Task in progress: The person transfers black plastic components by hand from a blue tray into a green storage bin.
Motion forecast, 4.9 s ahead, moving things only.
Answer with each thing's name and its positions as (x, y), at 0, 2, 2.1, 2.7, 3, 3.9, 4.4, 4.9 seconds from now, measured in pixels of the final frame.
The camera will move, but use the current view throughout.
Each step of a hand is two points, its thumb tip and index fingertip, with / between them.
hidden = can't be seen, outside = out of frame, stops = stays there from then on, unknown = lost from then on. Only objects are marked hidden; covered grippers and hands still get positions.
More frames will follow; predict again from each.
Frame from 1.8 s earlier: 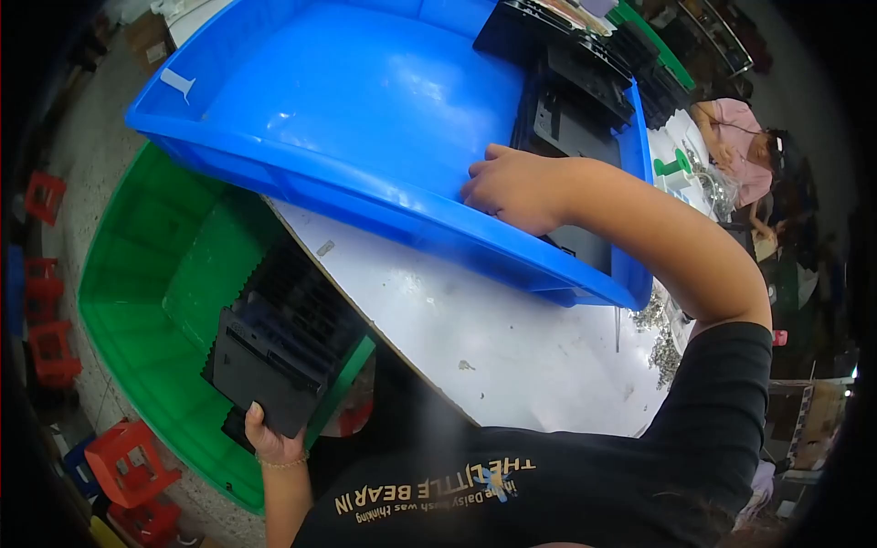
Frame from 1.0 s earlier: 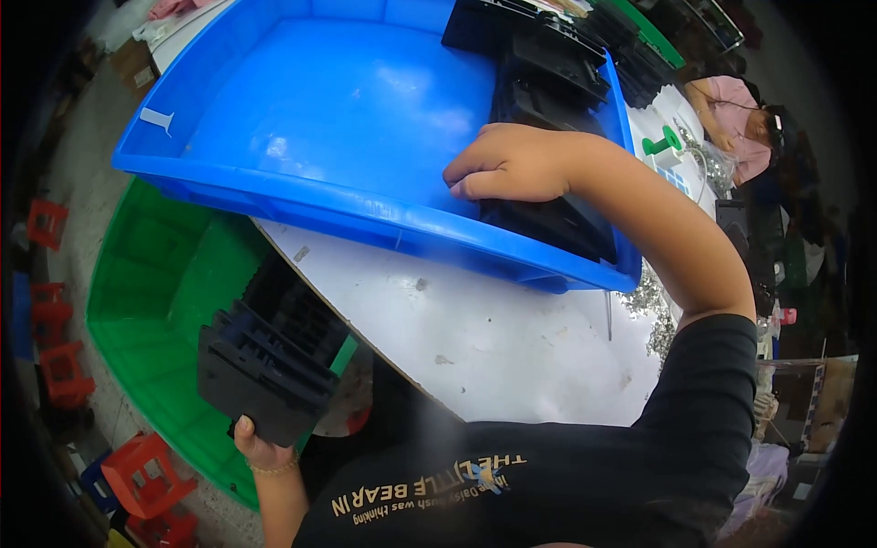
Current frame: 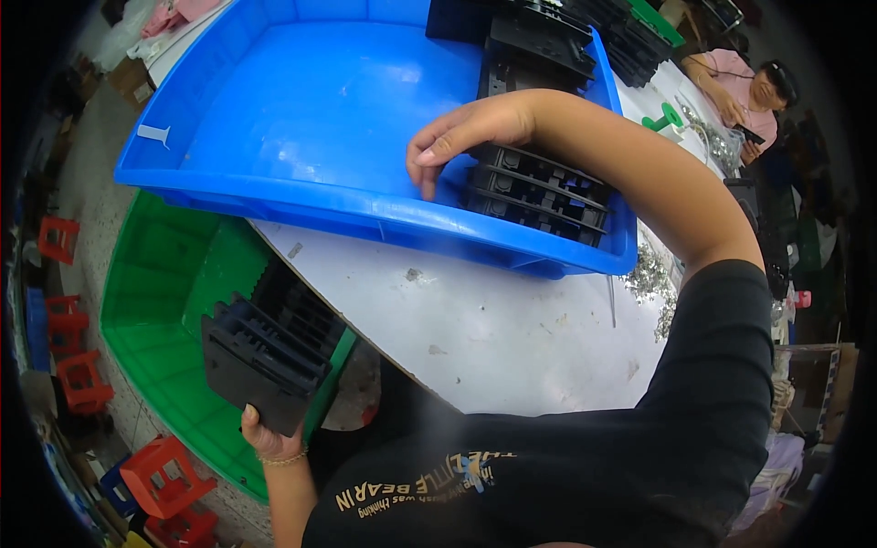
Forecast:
stack of black plastic panels: (263, 363) (286, 355) (288, 352) (276, 377) (281, 368) (268, 371) (348, 364) (406, 405)
stack of black plastic panels: (539, 196) (516, 162) (527, 163) (516, 164) (496, 152) (520, 156) (618, 151) (486, 421)
left hand: (247, 410)/(251, 361) (275, 392)/(283, 356) (274, 392)/(282, 357) (266, 414)/(269, 382) (269, 409)/(273, 374) (256, 422)/(260, 372) (315, 398)/(304, 345) (426, 417)/(444, 370)
right hand: (426, 162)/(430, 189) (585, 227)/(543, 184) (585, 226)/(542, 182) (567, 216)/(538, 177) (545, 201)/(517, 182) (550, 173)/(537, 114) (693, 185)/(667, 46) (525, 447)/(454, 376)

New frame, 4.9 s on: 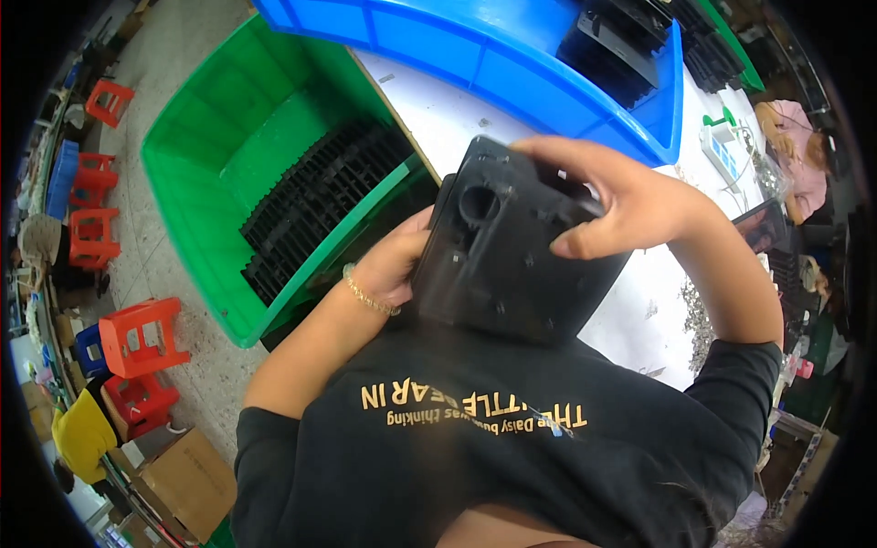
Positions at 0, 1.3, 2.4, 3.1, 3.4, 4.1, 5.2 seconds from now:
stack of black plastic panels: (441, 226) (485, 253) (488, 265) (469, 281) (501, 302) (560, 329) (604, 229)
stack of black plastic panels: (521, 247) (489, 270) (497, 275) hidden hidden hidden hidden
black plastic panel: hidden (615, 43) hidden (474, 331) (509, 345) hidden hidden
left hand: (460, 236)/(487, 208) (433, 238)/(450, 211) (418, 247)/(442, 221) (429, 269)/(459, 229) (455, 291)/(466, 239) (498, 335)/(513, 254) (561, 279)/(613, 175)
right hand: (565, 252)/(508, 173) (548, 87)/(531, 76) unknown

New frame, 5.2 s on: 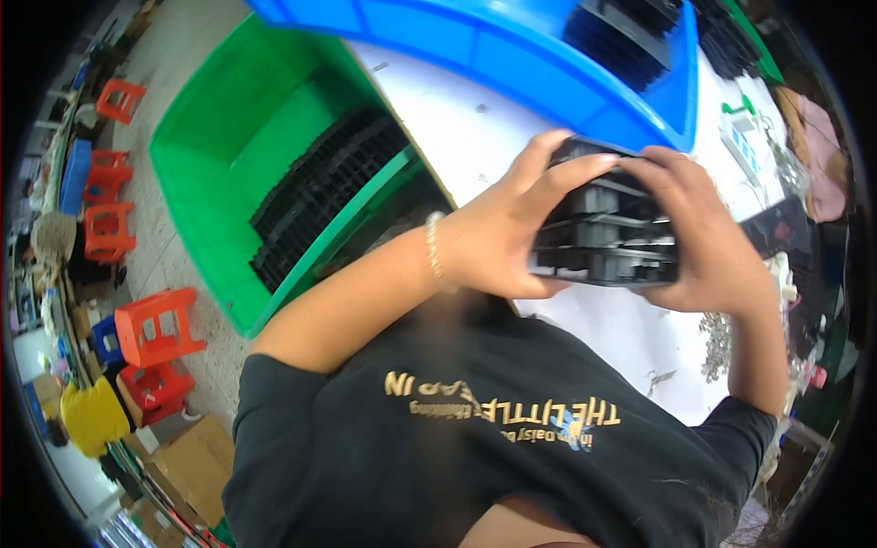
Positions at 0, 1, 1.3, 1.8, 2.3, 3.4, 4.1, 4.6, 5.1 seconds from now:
stack of black plastic panels: (606, 219) (619, 231) (610, 235) (614, 248) (526, 263) (234, 165) (265, 187) (268, 194) (276, 189)
left hand: (560, 273)/(612, 158) (572, 288)/(591, 166) (568, 294)/(573, 155) (547, 303)/(559, 179) (475, 334)/(458, 207) (235, 195)/(201, 146) (258, 213)/(238, 170) (264, 226)/(240, 186) (274, 217)/(258, 169)
right hand: (654, 273)/(640, 162) (715, 216)/(667, 173) (697, 229)/(651, 180) (666, 351)/(669, 203) (582, 337)/(619, 188) (265, 169)/(238, 117) (290, 193)/(266, 144) (300, 196)/(260, 157) (297, 201)/(259, 161)

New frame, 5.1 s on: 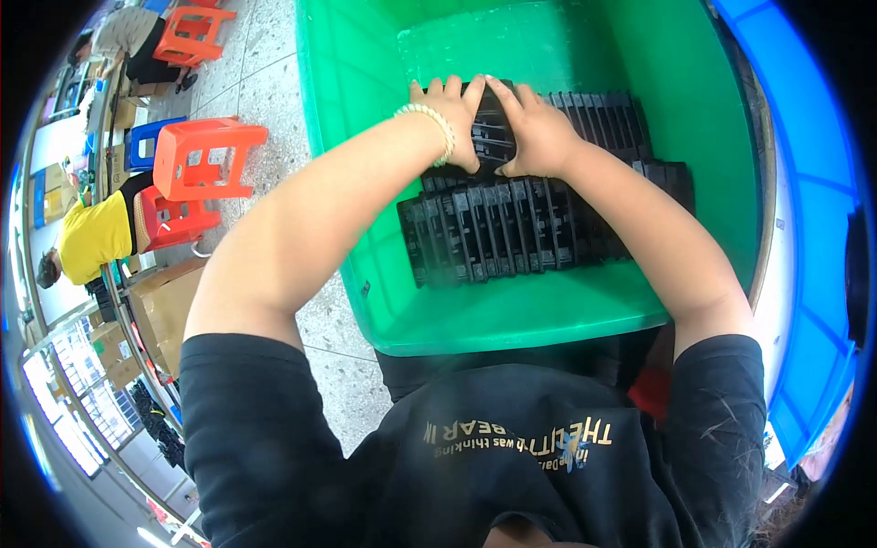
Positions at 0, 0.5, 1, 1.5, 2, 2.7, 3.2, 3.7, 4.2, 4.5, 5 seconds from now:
stack of black plastic panels: (491, 130) (479, 141) (448, 140) (440, 120) (441, 119) (440, 136) (433, 135) (430, 140) (435, 138) (435, 147) (414, 149)
left hand: (468, 166)/(475, 81) (473, 166)/(465, 94) (417, 122)/(406, 127) (441, 119)/(445, 127) (422, 111)/(396, 118) (404, 120)/(387, 124) (413, 129)/(374, 118) (402, 138)/(384, 123) (400, 122)/(379, 118) (399, 97)/(397, 79) (451, 142)/(441, 118)
right hand: (507, 163)/(490, 78) (494, 168)/(475, 86) (484, 170)/(471, 88) (466, 164)/(481, 86) (453, 142)/(481, 98) (450, 170)/(485, 109) (441, 175)/(468, 125) (441, 182)/(469, 139) (438, 180)/(475, 135) (437, 184)/(473, 135) (447, 220)/(434, 178)

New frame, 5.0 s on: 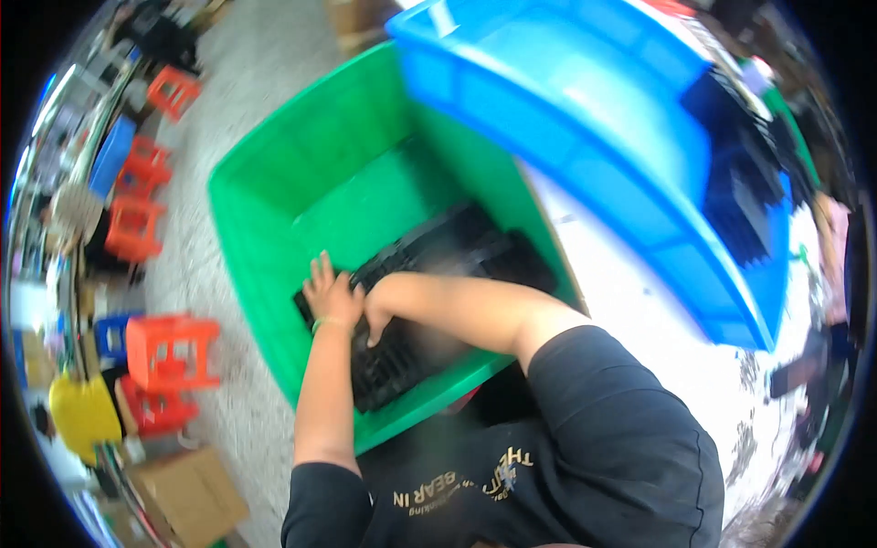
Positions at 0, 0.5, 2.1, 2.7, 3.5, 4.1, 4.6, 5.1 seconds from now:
stack of black plastic panels: (326, 304) (342, 292) stops
stack of black plastic panels: (740, 212) (740, 212) (727, 230) (740, 227) (757, 224) (747, 219) stops
left hand: (356, 290)/(344, 275) (391, 278)/(381, 265) (382, 306)/(369, 294) (411, 302)/(393, 291) (395, 307)/(380, 291) stops
right hand: (368, 348)/(353, 321) (466, 319)/(443, 233) (701, 210)/(701, 199) (697, 188)/(693, 181) (772, 203)/(770, 190) (759, 210)/(762, 195) (756, 210)/(761, 195) (753, 202)/(746, 208)

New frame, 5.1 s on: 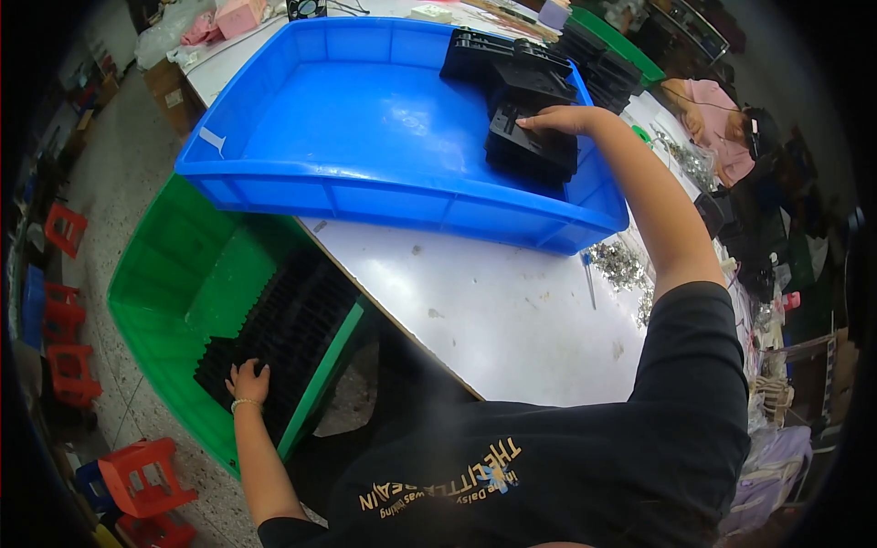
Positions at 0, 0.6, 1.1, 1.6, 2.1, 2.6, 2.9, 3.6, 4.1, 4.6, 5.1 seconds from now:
stack of black plastic panels: (532, 144) (536, 152) (542, 177) (541, 179) (546, 175) (546, 179) (567, 167) (623, 61) (550, 31) (222, 286) (240, 316)
right hand: (518, 119)/(531, 129) (523, 137)/(529, 138) (533, 170)/(536, 165) (533, 179)/(529, 177) (537, 173)/(538, 178) (545, 176)/(522, 168) (580, 169)/(552, 161) (657, 68)/(640, 67) (629, 50)/(575, 28) (219, 272)/(226, 267) (248, 332)/(256, 285)

